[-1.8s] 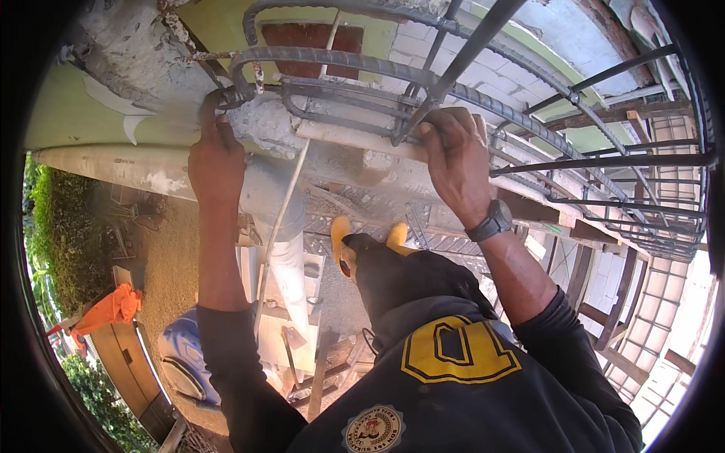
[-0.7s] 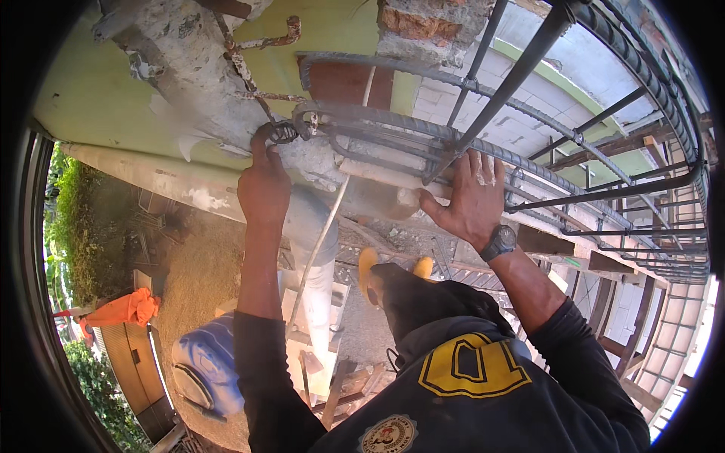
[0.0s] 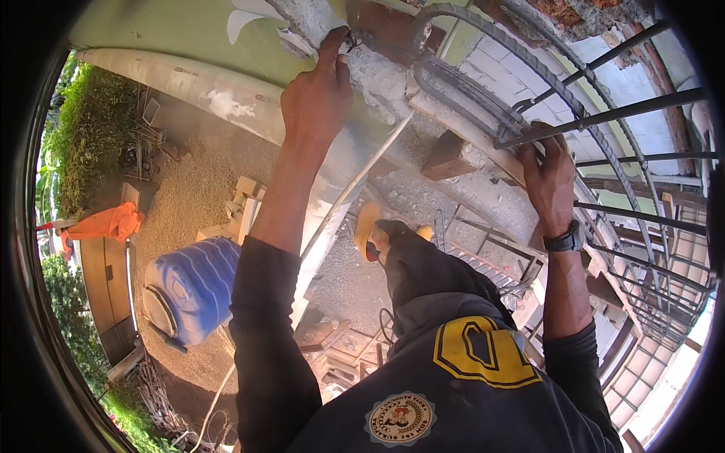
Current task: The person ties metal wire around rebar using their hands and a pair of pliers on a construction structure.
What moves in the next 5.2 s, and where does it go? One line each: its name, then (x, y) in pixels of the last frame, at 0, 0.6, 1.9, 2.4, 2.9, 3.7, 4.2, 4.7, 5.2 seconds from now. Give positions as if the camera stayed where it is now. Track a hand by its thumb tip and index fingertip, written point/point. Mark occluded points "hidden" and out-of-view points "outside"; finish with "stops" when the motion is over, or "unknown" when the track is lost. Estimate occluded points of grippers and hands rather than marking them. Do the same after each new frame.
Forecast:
left hand: (342, 60)/(339, 31) (338, 59)/(325, 18) (372, 120)/(357, 105) (360, 106)/(346, 94) (353, 73)/(338, 51) (335, 48)/(331, 41) (334, 52)/(332, 44) (336, 47)/(332, 39) (333, 48)/(334, 33)
right hand: (529, 142)/(531, 131) (528, 139)/(531, 124) (520, 139)/(528, 133) (518, 137)/(525, 133) (524, 140)/(531, 134) (518, 139)/(526, 128) (511, 138)/(523, 127) stops

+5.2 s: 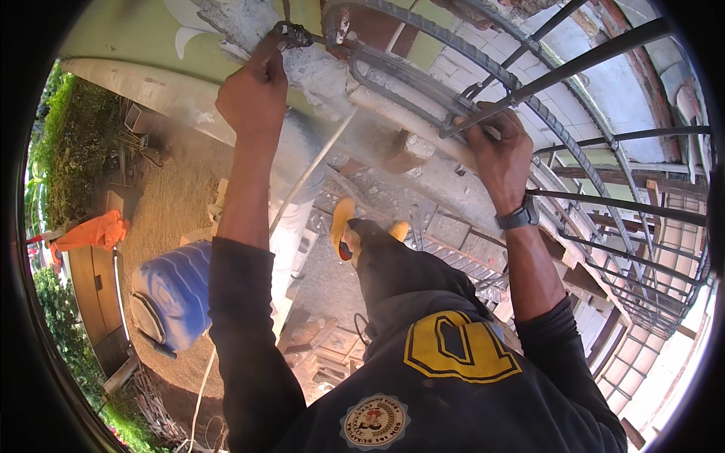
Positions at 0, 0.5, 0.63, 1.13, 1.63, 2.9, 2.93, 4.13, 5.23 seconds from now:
small coil of dark tie wire: (293, 35) (286, 41) (285, 39) (292, 39) (279, 32) (289, 44) (290, 44) (291, 35) (307, 44)
left hand: (276, 53)/(277, 38) (269, 56)/(271, 39) (268, 56)/(270, 40) (271, 53)/(271, 39) (273, 51)/(267, 40) (270, 54)/(269, 40) (269, 55)/(269, 41) (295, 53)/(281, 54) (307, 59)/(302, 59)
right hand: (465, 122)/(476, 118) (468, 129)/(470, 126) (469, 128)/(472, 123) (462, 133)/(474, 121) (436, 151)/(451, 125) (473, 140)/(468, 122) (473, 138)/(470, 122) (478, 127)/(478, 116) (475, 134)/(480, 126)

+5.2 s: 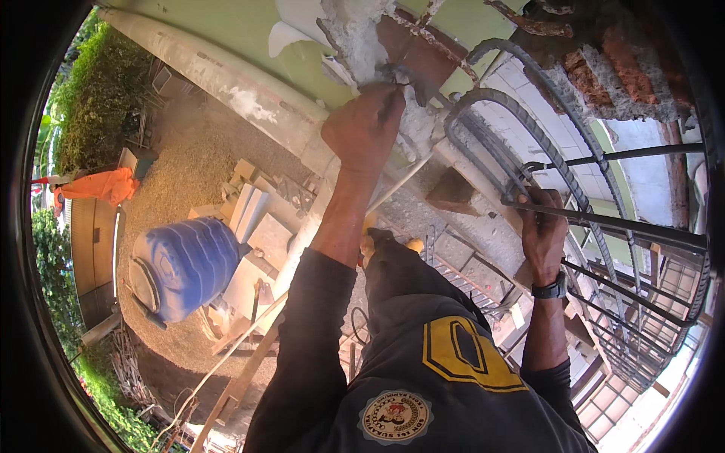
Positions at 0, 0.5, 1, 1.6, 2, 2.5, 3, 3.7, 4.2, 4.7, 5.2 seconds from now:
small coil of dark tie wire: (401, 78) (403, 79) (393, 75) (430, 89) (439, 83) (405, 133) (384, 129) (387, 119) (389, 112) (394, 109) (400, 87)
left hand: (396, 93)/(391, 92) (388, 93)/(385, 92) (392, 94)/(388, 90) (401, 101)/(395, 99) (407, 109)/(397, 98) (404, 129)/(404, 114) (381, 113)/(398, 125) (391, 124)/(393, 127) (381, 108)/(398, 117) (403, 112)/(404, 122) (401, 91)/(410, 100)
right hand: (524, 198)/(528, 190) (523, 199)/(526, 189) (522, 199)/(527, 191) (415, 154)/(429, 125) (410, 106)/(443, 90) (389, 132)/(398, 110) (397, 156)/(385, 128) (386, 104)/(396, 93) (514, 234)/(520, 219) (530, 201)/(530, 194) (526, 192)/(530, 191)

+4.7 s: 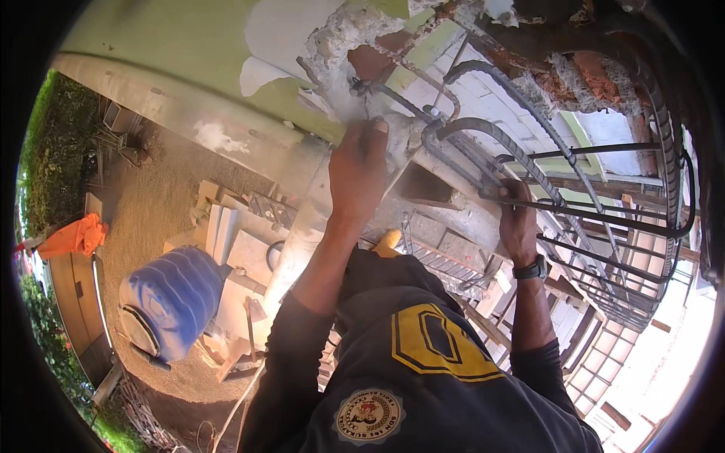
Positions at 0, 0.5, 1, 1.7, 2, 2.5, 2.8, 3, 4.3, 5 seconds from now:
small coil of dark tie wire: (369, 125) (373, 102) (383, 143) (344, 153) (385, 163) (360, 202) (356, 207) (364, 208) (370, 205) (296, 101)
left hand: (379, 128)/(379, 135) (376, 108)/(384, 113) (374, 139)/(389, 147) (341, 146)/(348, 157) (371, 168)/(377, 175) (364, 200)/(347, 224) (387, 205)/(361, 217) (390, 207)/(371, 217) (393, 197)/(376, 197) (359, 82)/(285, 86)
right hand: (504, 189)/(503, 181) (500, 182)/(503, 179) (504, 183)/(508, 183) (502, 183)/(510, 190) (501, 179)/(512, 177) (496, 181)/(510, 176) (489, 186)/(500, 186) (491, 185)/(500, 183) (486, 179)/(494, 175) (490, 179)/(494, 175)

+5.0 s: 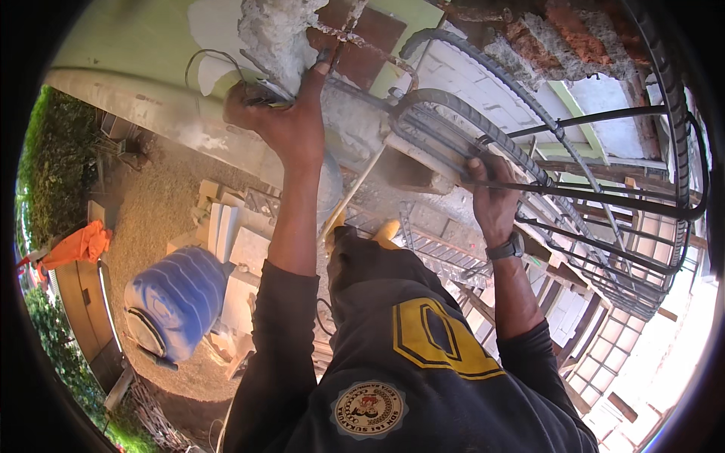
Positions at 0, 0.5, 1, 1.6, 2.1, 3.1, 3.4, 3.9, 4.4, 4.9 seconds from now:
left hand: (324, 68)/(252, 80) (323, 63)/(251, 82) (318, 78)/(250, 84) (321, 82)/(255, 90) (317, 77)/(258, 92) (317, 76)/(255, 93) (312, 78)/(254, 93) stops
right hand: (474, 160)/(481, 156) (477, 166)/(482, 163) (480, 176)/(485, 171) (480, 175)/(480, 170) (487, 181)/(488, 178) (483, 213)/(492, 204) (537, 239)/(542, 235) (531, 217)/(535, 212) (524, 210)/(525, 207) (527, 207)/(529, 206)

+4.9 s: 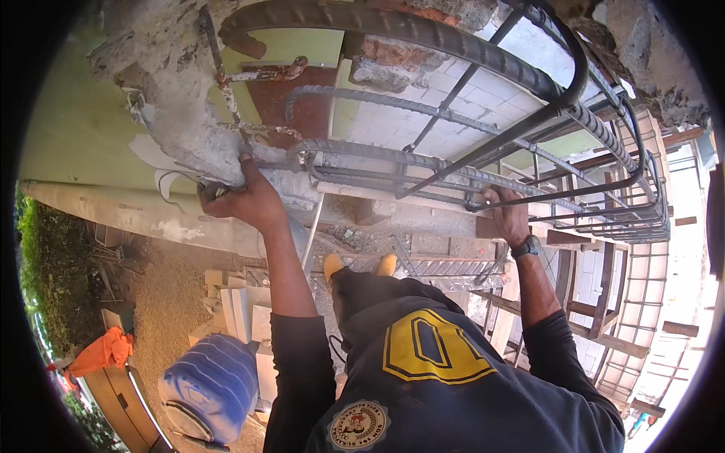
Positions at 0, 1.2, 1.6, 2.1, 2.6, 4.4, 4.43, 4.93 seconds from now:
small coil of dark tie wire: (213, 190) (270, 180) (278, 181) (285, 204) (248, 195) (253, 175) (252, 174) (260, 175)
left hand: (245, 155)/(206, 183) (288, 160)/(279, 165) (293, 162)/(289, 164) (298, 181)/(293, 196) (266, 174)/(258, 183) (275, 157)/(259, 153) (275, 157)/(259, 152) (281, 161)/(270, 156)
right hand: (486, 194)/(490, 193) (481, 188)/(491, 186) (488, 184)/(497, 183) (500, 171)/(505, 177) (503, 173)/(504, 180) (465, 188)/(465, 179) stops

